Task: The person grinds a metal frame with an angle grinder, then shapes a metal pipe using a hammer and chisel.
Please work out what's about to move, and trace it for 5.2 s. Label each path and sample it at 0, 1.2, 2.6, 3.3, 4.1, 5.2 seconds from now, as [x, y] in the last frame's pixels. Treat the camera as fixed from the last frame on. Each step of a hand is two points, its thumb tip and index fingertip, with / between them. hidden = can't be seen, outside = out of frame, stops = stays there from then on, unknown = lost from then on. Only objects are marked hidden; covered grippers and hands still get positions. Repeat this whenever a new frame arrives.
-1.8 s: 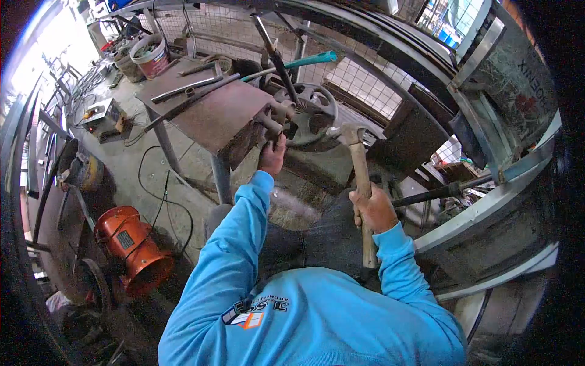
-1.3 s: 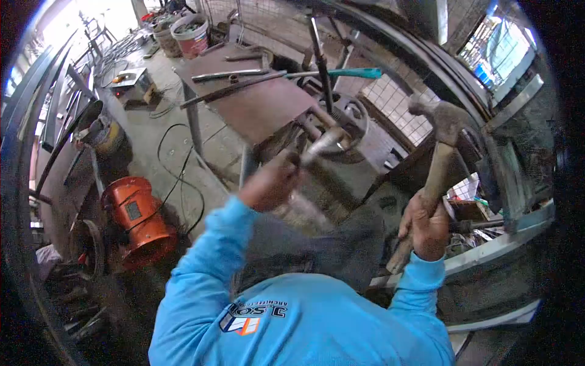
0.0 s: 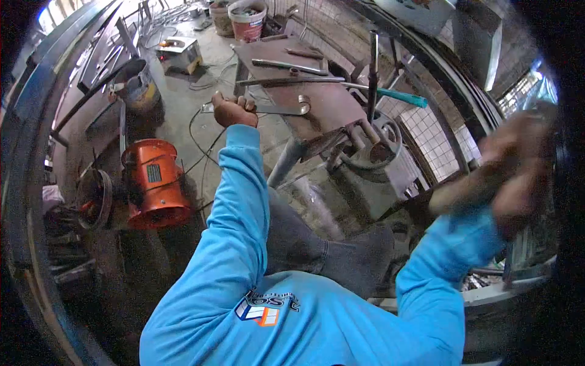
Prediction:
claw hammer with wooden handle: [507, 160] [383, 120] [389, 200] [458, 218] [515, 196] [532, 195]
flat metal strip with curled end: [261, 109] [298, 82] [335, 154] [344, 155] [333, 152] [335, 152]
left hand: [216, 93]/[226, 102] [310, 34]/[304, 43] [330, 173]/[335, 160] [353, 160]/[345, 153] [342, 155]/[331, 152] [344, 160]/[330, 155]
right hand: [496, 130]/[486, 117] [373, 141]/[381, 138] [381, 207]/[380, 212] [444, 227]/[445, 221] [525, 156]/[514, 156] [544, 164]/[537, 165]

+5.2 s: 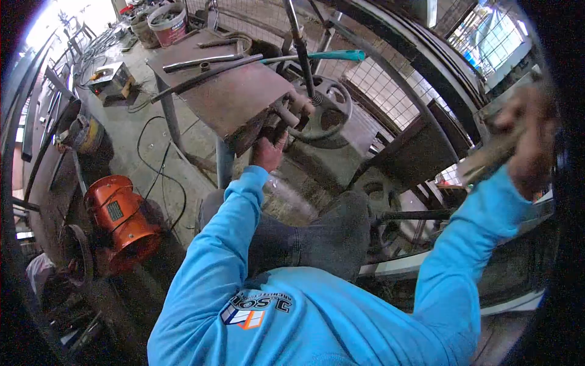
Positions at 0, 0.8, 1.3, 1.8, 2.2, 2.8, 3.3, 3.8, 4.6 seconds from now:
claw hammer with wooden handle: [516, 133] [503, 123] [445, 152] [409, 182] [381, 175] [368, 152] [360, 143] [368, 152] [355, 227]
flat metal strip with curled end: [275, 134] [287, 132] [288, 131] [283, 133] [277, 135] [277, 132] [276, 132] [277, 133] [289, 132]
left hand: [286, 139]/[272, 137] [295, 134]/[290, 127] [300, 137]/[294, 125] [294, 138]/[289, 132] [286, 136]/[275, 135] [287, 137]/[275, 140] [286, 137]/[275, 136] [287, 138]/[281, 126] [294, 128]/[282, 124]
right hand: [524, 93]/[513, 94] [482, 129]/[467, 126] [418, 184]/[416, 177] [394, 202]/[395, 206] [370, 193]/[374, 196] [364, 126]/[367, 127] [378, 118]/[380, 127] [355, 148]/[357, 155] [347, 232]/[352, 232]

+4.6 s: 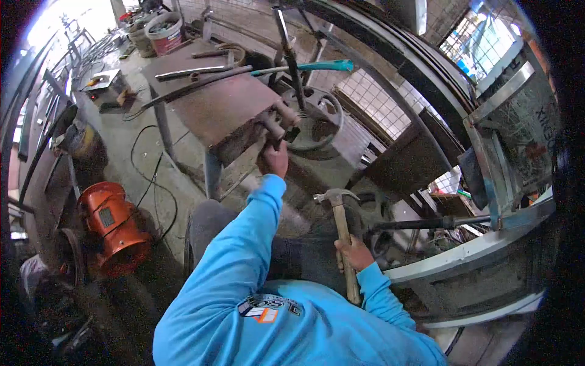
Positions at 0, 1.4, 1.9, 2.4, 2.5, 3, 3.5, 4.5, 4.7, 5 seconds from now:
claw hammer with wooden handle: [344, 238] [339, 122] [333, 122] [361, 185] [340, 207] [317, 224] [316, 188] [288, 49] [300, 53] [237, 111]
flat metal strip with curled end: [277, 143] [274, 138] [276, 140] [269, 173] [255, 163] [187, 118] [161, 89] [182, 78] [185, 79] [187, 77]
left hand: [282, 139]/[271, 135] [282, 141]/[275, 139] [284, 146]/[275, 140] [270, 191]/[272, 187] [246, 189]/[253, 180] [179, 102]/[196, 104] [122, 46]/[127, 56] [171, 29]/[165, 21] [182, 9]/[181, 9] [185, 16]/[178, 9]
right hand: [335, 243]/[341, 242] [332, 140]/[340, 136] [332, 143]/[342, 135] [351, 194]/[352, 197] [334, 212]/[336, 214] [313, 231]/[315, 238] [313, 205]/[312, 209] [247, 70]/[260, 51] [280, 66]/[290, 71] [260, 105]/[272, 90]

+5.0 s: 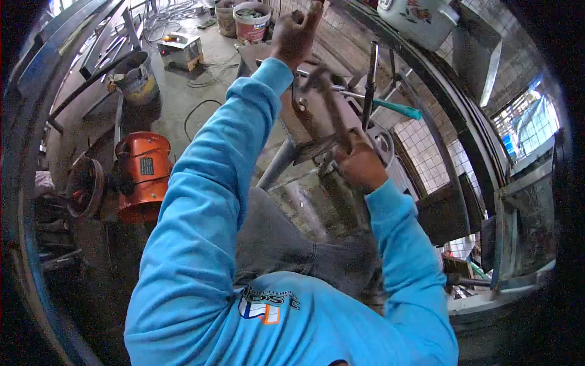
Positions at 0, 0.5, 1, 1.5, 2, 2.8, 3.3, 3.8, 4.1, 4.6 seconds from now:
claw hammer with wooden handle: [338, 124] [367, 129] [381, 145] [343, 136] [364, 177] [480, 124] [494, 139] [351, 145] [365, 162] [505, 177]
flat metal strip with curled end: [296, 75] [291, 80] [257, 106] [260, 109] [281, 94] [266, 116] [314, 87] [310, 89] [287, 91] [265, 115]
left hand: [313, 22]/[308, 12] [293, 21]/[291, 26] [218, 89]/[211, 87] [219, 98]/[215, 97] [250, 50]/[254, 59] [215, 94]/[226, 103] [330, 26]/[327, 38] [321, 26]/[323, 44] [278, 51]/[271, 44] [216, 95]/[225, 104]
right hand: [360, 127]/[370, 119] [351, 145]/[359, 137] [378, 168]/[375, 168] [342, 164]/[348, 155] [358, 187]/[359, 188] [444, 113]/[431, 122] [435, 134]/[442, 132] [365, 164]/[374, 152] [359, 172]/[367, 174] [509, 162]/[484, 155]

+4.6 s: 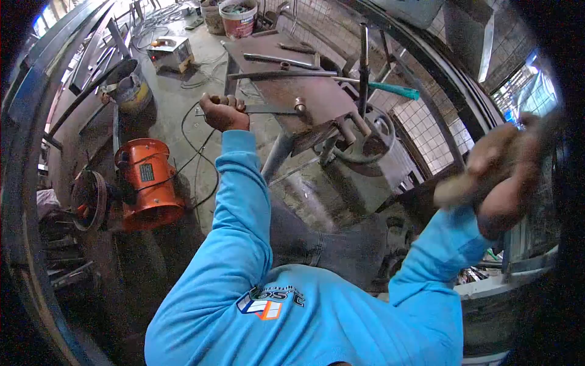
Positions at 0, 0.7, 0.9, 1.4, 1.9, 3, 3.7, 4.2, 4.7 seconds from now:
claw hammer with wooden handle: [512, 156] [433, 117] [392, 114] [357, 150] [484, 139] [432, 107] [331, 111] [333, 118] [335, 125]
flat metal strip with curled end: [256, 109] [296, 77] [300, 79] [266, 91] [254, 110] [269, 80] [206, 138] [189, 154] [166, 146]
long dark metal pipe: [283, 74] [283, 74] [283, 74] [283, 74] [283, 74] [283, 74] [283, 74] [264, 78] [204, 75]
left hand: [204, 95]/[214, 102] [302, 26]/[298, 23] [305, 21]/[309, 33] [224, 51]/[235, 54] [197, 101]/[214, 103] [254, 33]/[252, 29] [147, 120]/[158, 130] [127, 139]/[140, 146] [102, 147]/[115, 152]
right hand: [516, 139]/[487, 132] [397, 141]/[404, 132] [380, 156]/[387, 147] [352, 177]/[361, 173] [472, 172]/[457, 152] [385, 142]/[379, 143] [307, 95]/[310, 85] [277, 78]/[283, 65] [259, 69]/[246, 59]

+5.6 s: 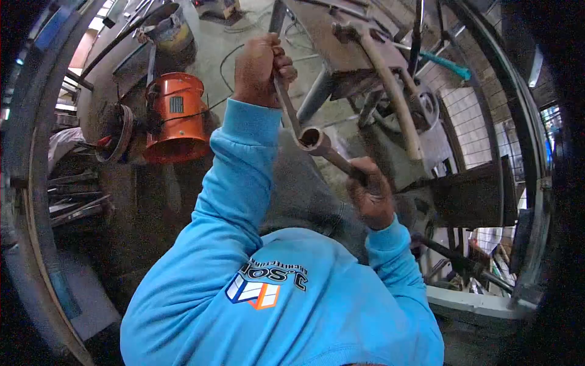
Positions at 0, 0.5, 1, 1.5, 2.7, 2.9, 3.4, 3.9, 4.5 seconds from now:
flat metal strip with curled end: [286, 102] [270, 54] outside hidden outside outside outside hidden hidden
long dark metal pipe: [352, 171] [389, 122] hidden hidden outside outside [336, 11] hidden hidden
left hand: [276, 36]/[275, 45] outside unknown
right hand: [347, 180]/[351, 164] [379, 154]/[368, 153] unknown

